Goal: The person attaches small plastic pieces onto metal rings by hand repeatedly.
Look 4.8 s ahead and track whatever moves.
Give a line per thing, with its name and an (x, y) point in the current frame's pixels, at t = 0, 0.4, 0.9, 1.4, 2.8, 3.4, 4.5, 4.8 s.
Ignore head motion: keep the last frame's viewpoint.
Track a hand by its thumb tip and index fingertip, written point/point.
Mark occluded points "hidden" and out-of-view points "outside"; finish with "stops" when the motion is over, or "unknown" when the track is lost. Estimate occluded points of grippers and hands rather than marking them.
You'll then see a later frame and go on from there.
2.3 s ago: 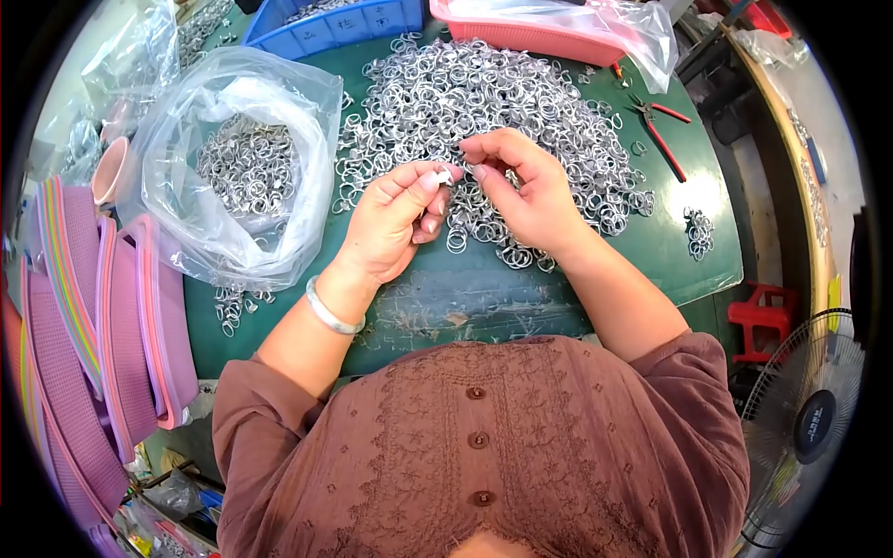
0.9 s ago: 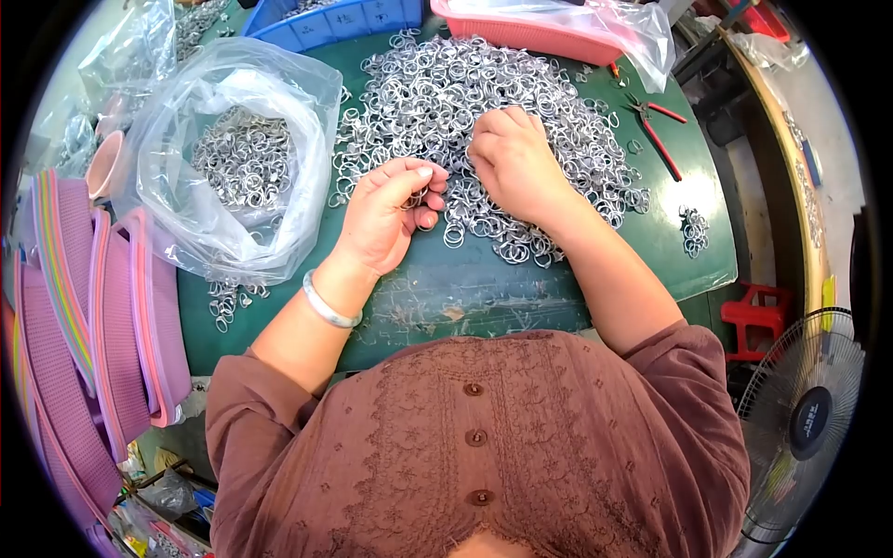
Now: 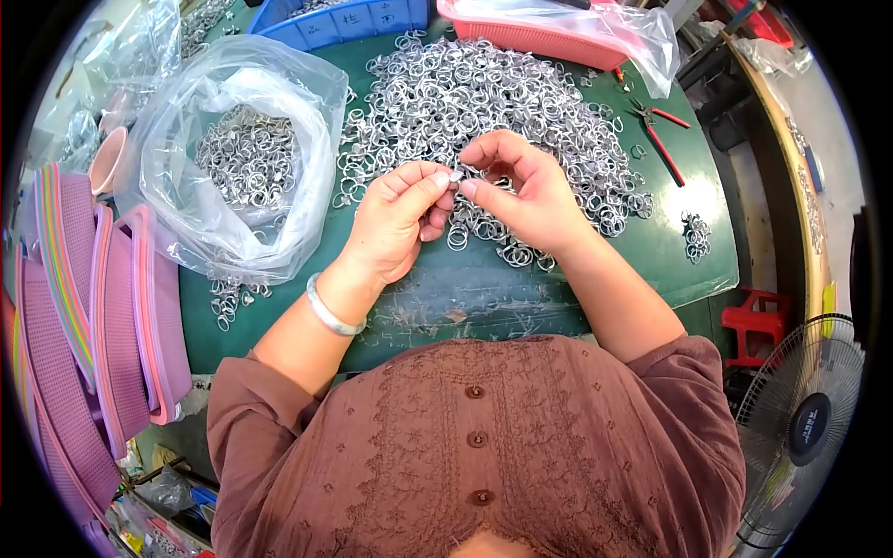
bunch of silver rings: (426, 215) (425, 210) (425, 204) (416, 194) hidden hidden hidden hidden
silver metal ring: (456, 179) (454, 176) (444, 169) (424, 181) hidden hidden hidden hidden
left hand: (440, 174)/(449, 181) (445, 176)/(455, 181) (434, 169)/(457, 170) (410, 161)/(445, 156) (441, 178)/(449, 182) (447, 181)/(458, 188) (439, 176)/(455, 179) (435, 177)/(449, 181)
right hand: (471, 179)/(466, 162) (470, 192)/(462, 162) (475, 184)/(469, 145) (495, 166)/(486, 161) (477, 197)/(469, 195) (472, 186)/(471, 170) (471, 189)/(464, 162) (468, 190)/(460, 163)

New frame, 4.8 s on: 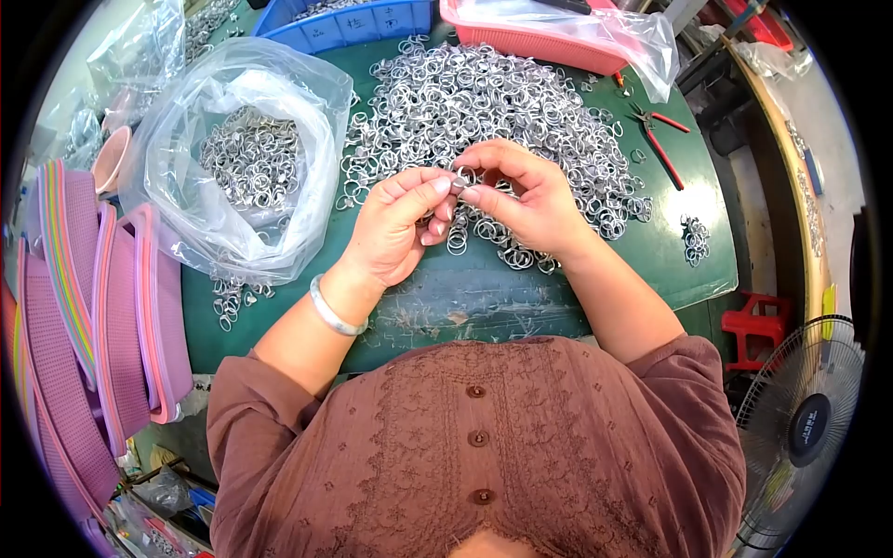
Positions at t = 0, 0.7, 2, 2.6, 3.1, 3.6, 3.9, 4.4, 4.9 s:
bunch of silver rings: hidden hidden (426, 210) (408, 197) hidden hidden hidden hidden hidden
silver metal ring: (463, 179) (461, 179) (433, 178) hidden hidden hidden hidden hidden hidden
silver metal ring: hidden hidden hidden hidden (477, 177) (476, 188) (476, 189) (465, 178) (455, 177)
left hand: (438, 179)/(452, 183) (439, 180)/(456, 186) (434, 172)/(456, 172) (414, 162)/(431, 165) (460, 195)/(465, 189) (464, 195)/(470, 194) (463, 195)/(470, 196) (453, 183)/(464, 182) (444, 178)/(461, 174)
right hand: (470, 193)/(463, 166) (466, 196)/(456, 176) (489, 172)/(481, 161) (473, 213)/(465, 204) (485, 170)/(477, 162) (483, 184)/(470, 183) (482, 188)/(469, 187) (487, 173)/(476, 166) (491, 167)/(478, 158)

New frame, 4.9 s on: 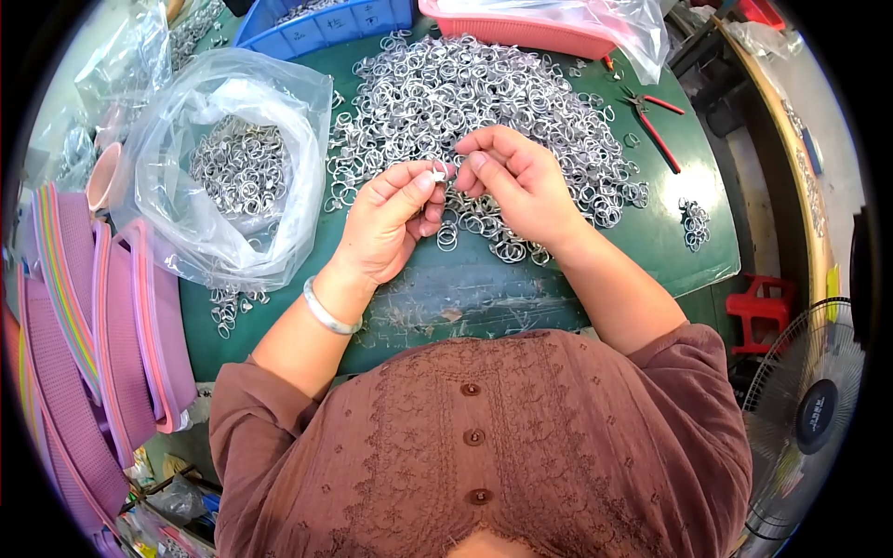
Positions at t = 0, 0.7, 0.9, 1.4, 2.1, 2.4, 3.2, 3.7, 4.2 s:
silver metal ring: (446, 241) (444, 241) (444, 231) (451, 179) (444, 181) (447, 181) (439, 175) hidden hidden
silver metal ring: hidden hidden hidden hidden hidden hidden hidden (436, 226) (436, 192)
left hand: (426, 175)/(444, 169) (390, 158)/(413, 169) (391, 159)/(412, 170) (407, 167)/(417, 175) (428, 178)/(436, 181) (432, 182)/(438, 186) (424, 177)/(444, 168) (371, 152)/(401, 145) (390, 161)/(407, 158)
right hand: (475, 160)/(460, 152) (454, 227)/(459, 221) (453, 219)/(456, 214) (456, 188)/(451, 158) (454, 196)/(446, 154) (452, 198)/(445, 148) (467, 184)/(454, 135) (453, 230)/(448, 218) (447, 200)/(451, 198)

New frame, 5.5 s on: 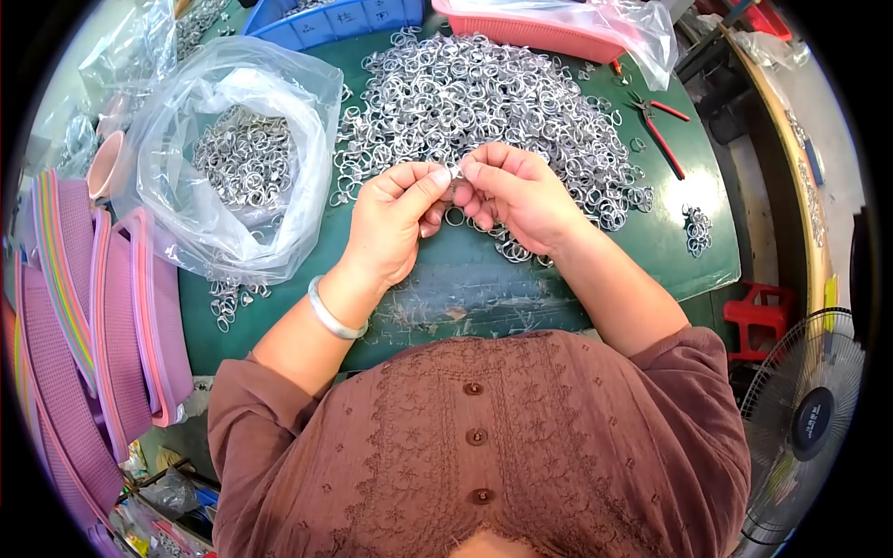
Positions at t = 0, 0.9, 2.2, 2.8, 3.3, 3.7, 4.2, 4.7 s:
silver metal ring: (455, 172) (454, 170) (440, 213) (433, 232) (417, 246) (247, 305) (258, 293) hidden
left hand: (442, 176)/(448, 179) (442, 177)/(445, 184) (442, 224)/(438, 204) (436, 240)/(428, 226) (419, 256)/(410, 242) (249, 312)/(242, 307) (266, 297)/(254, 291) (419, 228)/(415, 222)
right hand: (472, 169)/(461, 172) (459, 183)/(442, 174) (449, 220)/(442, 226) (448, 236)/(439, 232) (451, 226)/(441, 217) (446, 222)/(444, 213) (437, 227)/(433, 222) (451, 206)/(442, 159)

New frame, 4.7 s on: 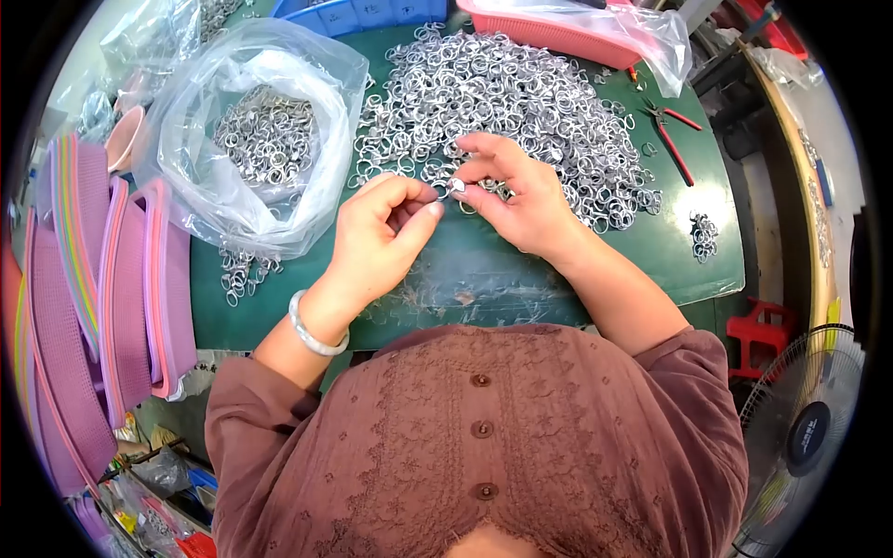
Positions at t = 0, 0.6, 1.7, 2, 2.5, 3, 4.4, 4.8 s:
silver metal ring: (452, 188) (456, 179) (440, 174) (439, 174) (405, 193) hidden hidden hidden
silver metal ring: hidden hidden hidden hidden hidden (454, 204) (454, 189) (451, 181)
left hand: (435, 210)/(431, 204) (454, 192)/(454, 172) (428, 176)/(447, 163) (428, 175)/(447, 164) (402, 171)/(425, 159) (413, 173)/(430, 173) (448, 198)/(452, 192) (438, 186)/(451, 179)
right hand: (467, 191)/(461, 145) (471, 191)/(469, 142) (479, 177)/(478, 155) (483, 174)/(481, 158) (473, 213)/(480, 198) (468, 209)/(471, 197) (462, 203)/(471, 187) (463, 198)/(465, 167)

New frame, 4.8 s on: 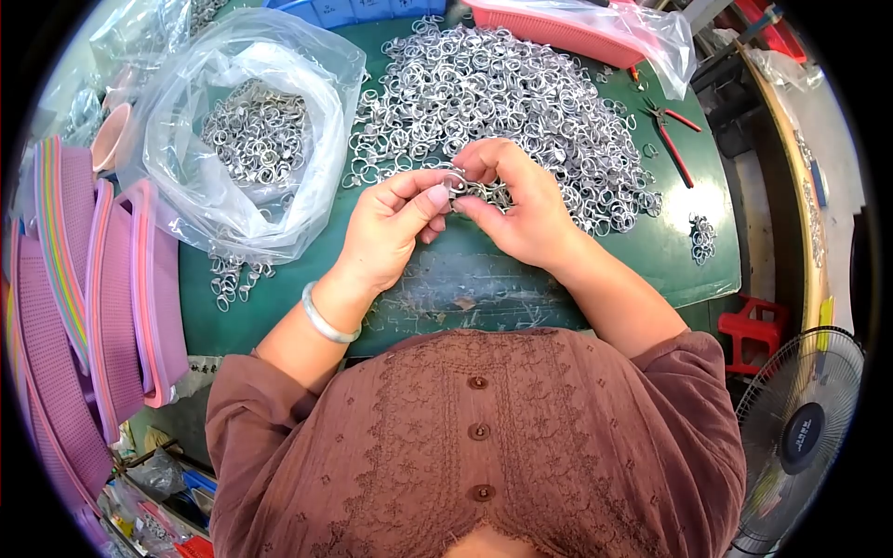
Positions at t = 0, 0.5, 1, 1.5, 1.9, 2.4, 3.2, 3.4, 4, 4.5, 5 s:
silver metal ring: (455, 183) (448, 182) (401, 194) hidden hidden hidden hidden hidden hidden hidden hidden
silver metal ring: hidden hidden hidden (450, 208) (449, 199) (455, 185) (453, 187) (455, 187) (460, 195) (452, 179) (444, 182)
left hand: (441, 188)/(454, 181) (436, 182)/(453, 172) (397, 172)/(420, 157) (425, 182)/(436, 185) (425, 179)/(436, 185) (444, 190)/(448, 191) (436, 188)/(446, 193) (434, 189)/(448, 193) (447, 207)/(457, 200) (435, 185)/(451, 184) (432, 183)/(448, 179)
right hand: (467, 201)/(471, 169) (476, 194)/(476, 162) (472, 214)/(470, 210) (474, 203)/(463, 202) (467, 208)/(461, 202) (462, 187)/(457, 187) (458, 201)/(452, 182) (460, 200)/(451, 183) (466, 204)/(448, 180) (469, 197)/(457, 159) (474, 191)/(465, 150)

